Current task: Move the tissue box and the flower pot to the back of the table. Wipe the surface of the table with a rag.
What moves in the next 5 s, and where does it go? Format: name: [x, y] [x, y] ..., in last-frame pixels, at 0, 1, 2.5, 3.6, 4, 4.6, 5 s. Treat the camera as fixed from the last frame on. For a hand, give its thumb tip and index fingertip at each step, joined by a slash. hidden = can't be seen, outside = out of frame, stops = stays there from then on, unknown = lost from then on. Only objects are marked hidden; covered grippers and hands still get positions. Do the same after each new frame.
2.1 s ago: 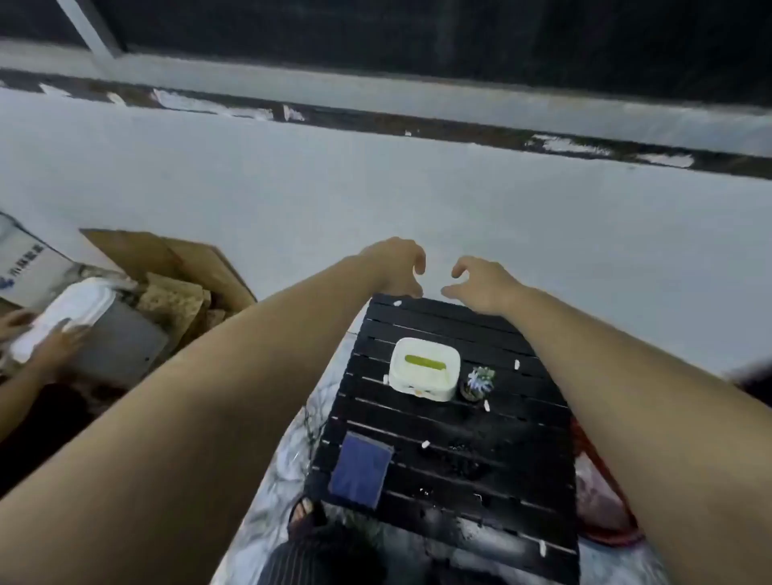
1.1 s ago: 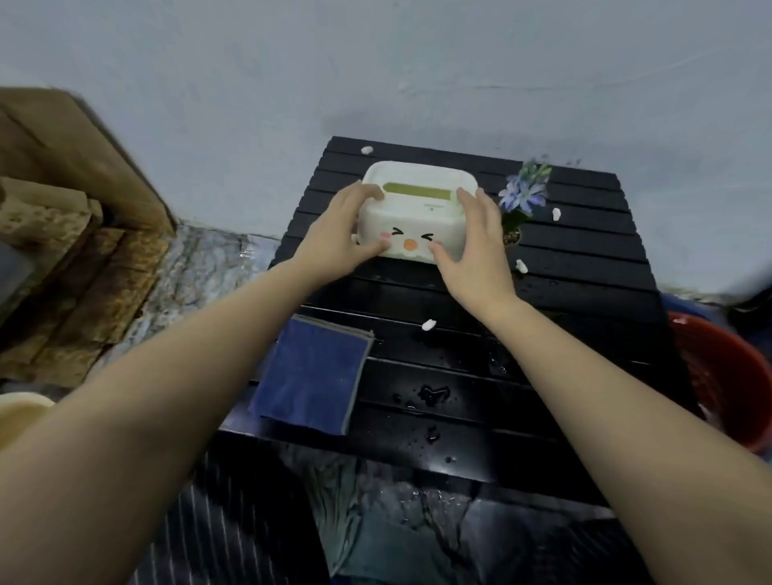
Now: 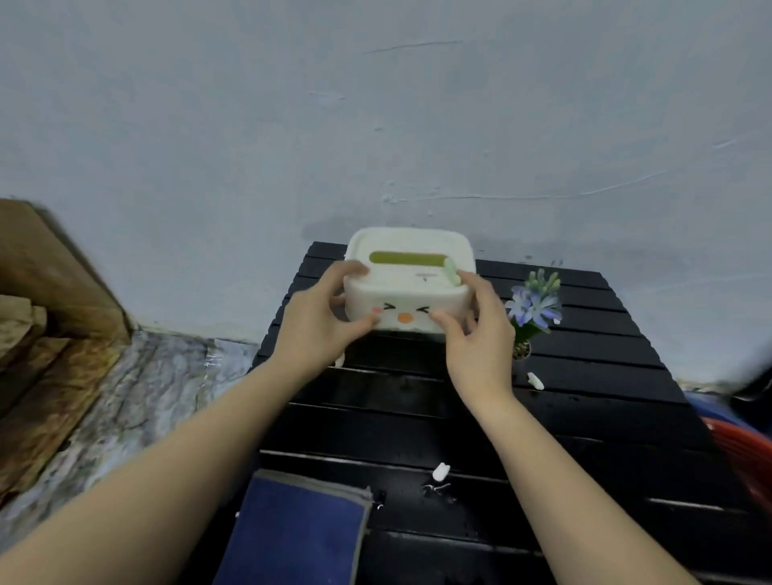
white tissue box with cartoon face: [409, 281] [414, 250] stops
small gray pot with blue flower: [525, 323] [525, 323] [512, 254] stops
blue rag with gray trim: [298, 533] [298, 533] hidden [319, 524] [403, 515] [241, 461] [456, 485]
small white scrap: [442, 472] [442, 472] [442, 472] [442, 472] [442, 472] [442, 472] [486, 484]
left hand: [381, 315]/[365, 274] [384, 268]/[373, 239] [467, 333]/[459, 315] [341, 577]/[282, 486] outside/[401, 529] [260, 506]/[235, 454] [458, 542]/[455, 472]
right hand: [438, 312]/[455, 274] [417, 287]/[440, 253] [485, 287]/[483, 262] outside/[539, 522] outside/[550, 559] outside/[557, 528] outside/[552, 523]

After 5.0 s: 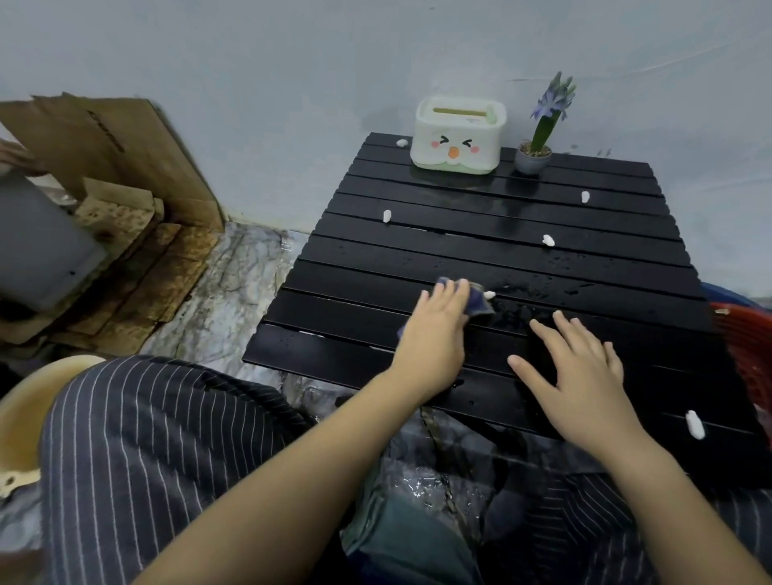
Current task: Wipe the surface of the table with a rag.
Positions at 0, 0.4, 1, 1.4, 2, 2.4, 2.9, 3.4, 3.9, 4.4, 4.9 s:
blue rag with gray trim: [468, 304] [361, 303] [406, 303] [368, 328] [333, 282] [465, 279] [342, 228] [511, 274] [343, 205] [483, 221] [442, 195]
small white scrap: [489, 294] [491, 297] [491, 297] [491, 297] [491, 297] [504, 305] [547, 323] stops
left hand: [460, 317]/[464, 277] [365, 302]/[340, 263] [396, 315]/[391, 281] [366, 346]/[348, 310] [358, 282]/[319, 246] [479, 314]/[488, 275] [372, 232]/[342, 219] [508, 284]/[524, 269] [357, 215]/[363, 207] [473, 210]/[488, 199] [447, 198]/[436, 200]
right hand: [516, 356]/[533, 318] [518, 357]/[534, 318] [517, 358]/[533, 319] [520, 359]/[534, 320] [556, 347]/[567, 314] [557, 346]/[567, 313] [550, 338]/[581, 300] [534, 350]/[579, 299] [529, 337]/[576, 286] [562, 304]/[587, 282] [566, 302]/[586, 282]

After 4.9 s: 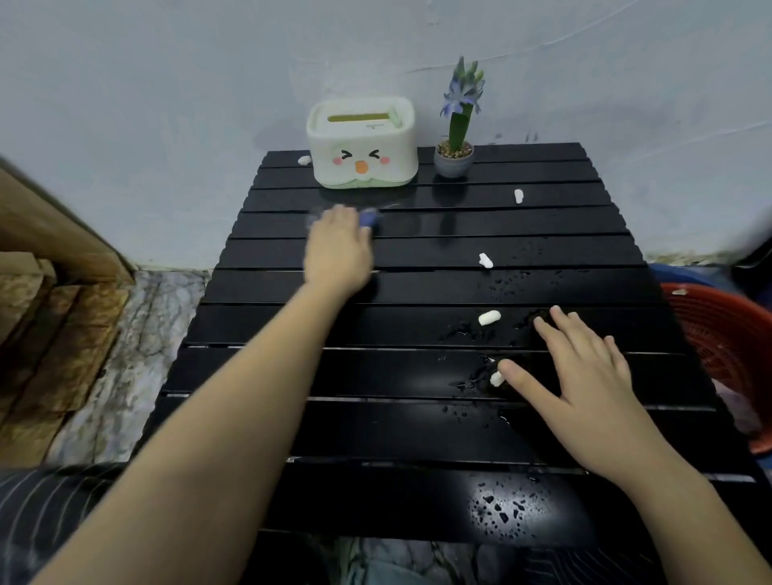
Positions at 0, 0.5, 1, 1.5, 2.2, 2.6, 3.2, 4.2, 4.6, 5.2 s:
blue rag with gray trim: [359, 220] [333, 224] [453, 287] [390, 239] [480, 245] [401, 373] [579, 328] [567, 432] [450, 443] [636, 360]
small white scrap: [497, 379] [497, 379] [497, 379] [497, 379] [497, 379] [497, 379] [615, 368] [635, 385] [635, 385] [721, 378]
small white scrap: [489, 317] [489, 317] [489, 317] [489, 317] [489, 317] [489, 317] [622, 311] [640, 322] stops
small white scrap: [485, 261] [485, 261] [485, 261] [485, 261] [485, 261] [485, 261] [611, 287] [621, 292] stops
left hand: [361, 227]/[351, 229] [323, 228]/[321, 213] [451, 292]/[450, 279] [392, 253]/[366, 232] [489, 232]/[486, 264] [432, 391]/[413, 322] [623, 341]/[617, 296] [619, 481]/[614, 405] [477, 483]/[465, 402] [688, 397]/[684, 342]
right hand: [513, 364]/[535, 313] [515, 366]/[535, 311] [507, 368]/[537, 311] [564, 375]/[608, 323] [629, 408]/[660, 342] [684, 561]/[755, 427] [666, 565]/[764, 424] [653, 563]/[760, 428] stops

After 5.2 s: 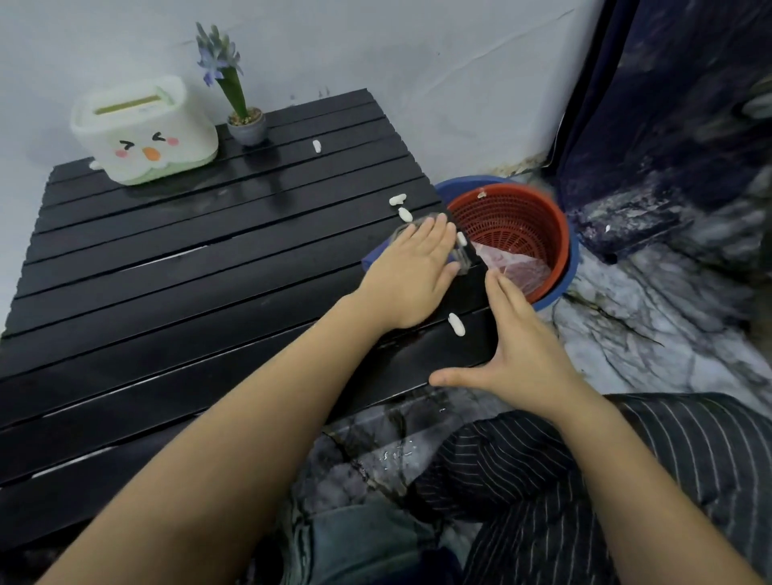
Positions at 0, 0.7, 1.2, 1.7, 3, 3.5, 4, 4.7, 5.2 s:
blue rag with gray trim: [417, 248] [368, 359] [459, 270] [294, 316] [456, 181] [369, 216] [394, 196] [230, 320] [121, 416]
small white scrap: [456, 323] [456, 323] [481, 251] hidden hidden hidden hidden hidden hidden
left hand: [453, 262]/[447, 223] [401, 402]/[420, 355] [467, 277]/[469, 242] [300, 333]/[281, 288] [455, 181]/[443, 176] [388, 215]/[364, 180] [399, 206]/[384, 181] [252, 327]/[227, 302] [124, 438]/[113, 403]
right hand: [428, 379]/[490, 262] [444, 384]/[493, 268] [448, 377]/[496, 269] [429, 350]/[471, 242] [407, 309]/[452, 227] [406, 308]/[451, 228] [391, 304]/[433, 233] [378, 346]/[397, 282] [385, 339]/[398, 288]

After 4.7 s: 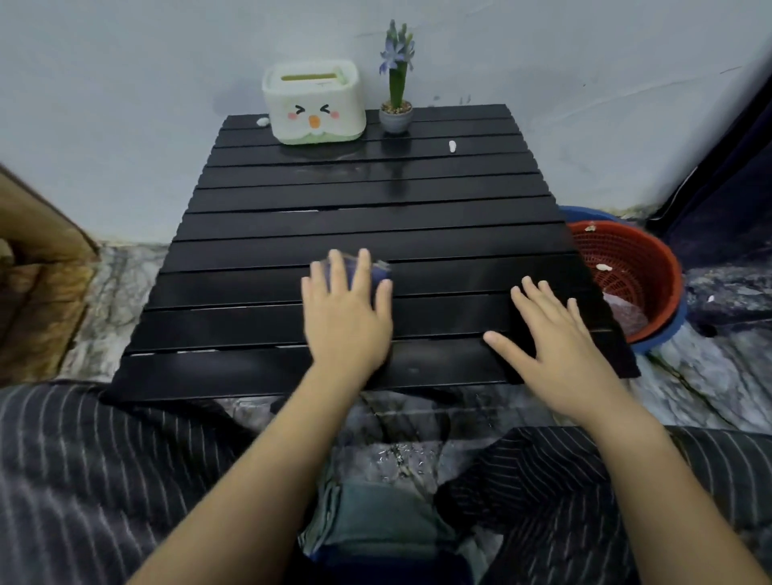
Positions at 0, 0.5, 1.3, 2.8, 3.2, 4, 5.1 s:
small gray pot with blue flower: [396, 86] [396, 86] [396, 86] [404, 77] [475, 31] [518, 40] [548, 40]
blue rag with gray trim: [358, 274] [256, 326] [323, 180] [370, 152] [417, 97] [465, 141] [504, 165]
small white scrap: [452, 146] [452, 146] [452, 146] [452, 146] [452, 146] [459, 163] [464, 190]
left hand: [378, 284]/[357, 259] [257, 344]/[250, 314] [324, 185]/[317, 178] [369, 161]/[355, 145] [409, 109]/[404, 102] [456, 142]/[466, 137] [497, 163]/[509, 166]
right hand: [491, 331]/[515, 281] [496, 328]/[514, 287] [444, 257]/[467, 226] [388, 120]/[381, 103] [446, 76]/[441, 55] [487, 81]/[481, 64] [515, 81]/[508, 64]

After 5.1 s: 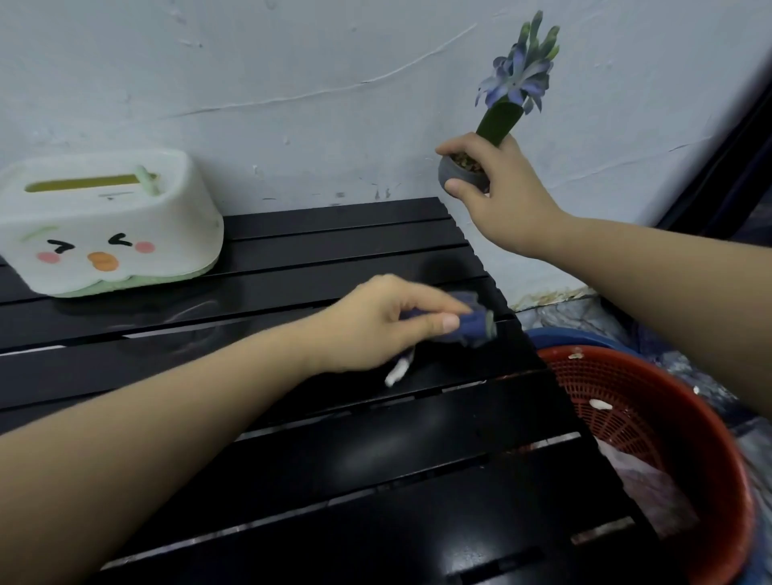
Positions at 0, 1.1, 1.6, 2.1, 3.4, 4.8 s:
small gray pot with blue flower: [497, 122] [404, 149] [330, 170] [329, 179] stops
blue rag with gray trim: [460, 322] [465, 371] [293, 278] [337, 366] [414, 526] outside
small white scrap: [398, 370] [371, 413] [371, 413] [371, 413] hidden hidden
left hand: [449, 322]/[467, 321] [449, 372]/[470, 358] [279, 292]/[295, 258] [325, 361]/[353, 338] [411, 558]/[426, 446] outside
right hand: [454, 179]/[439, 154] [380, 216]/[366, 189] [316, 238]/[300, 208] [431, 323]/[424, 292] outside outside

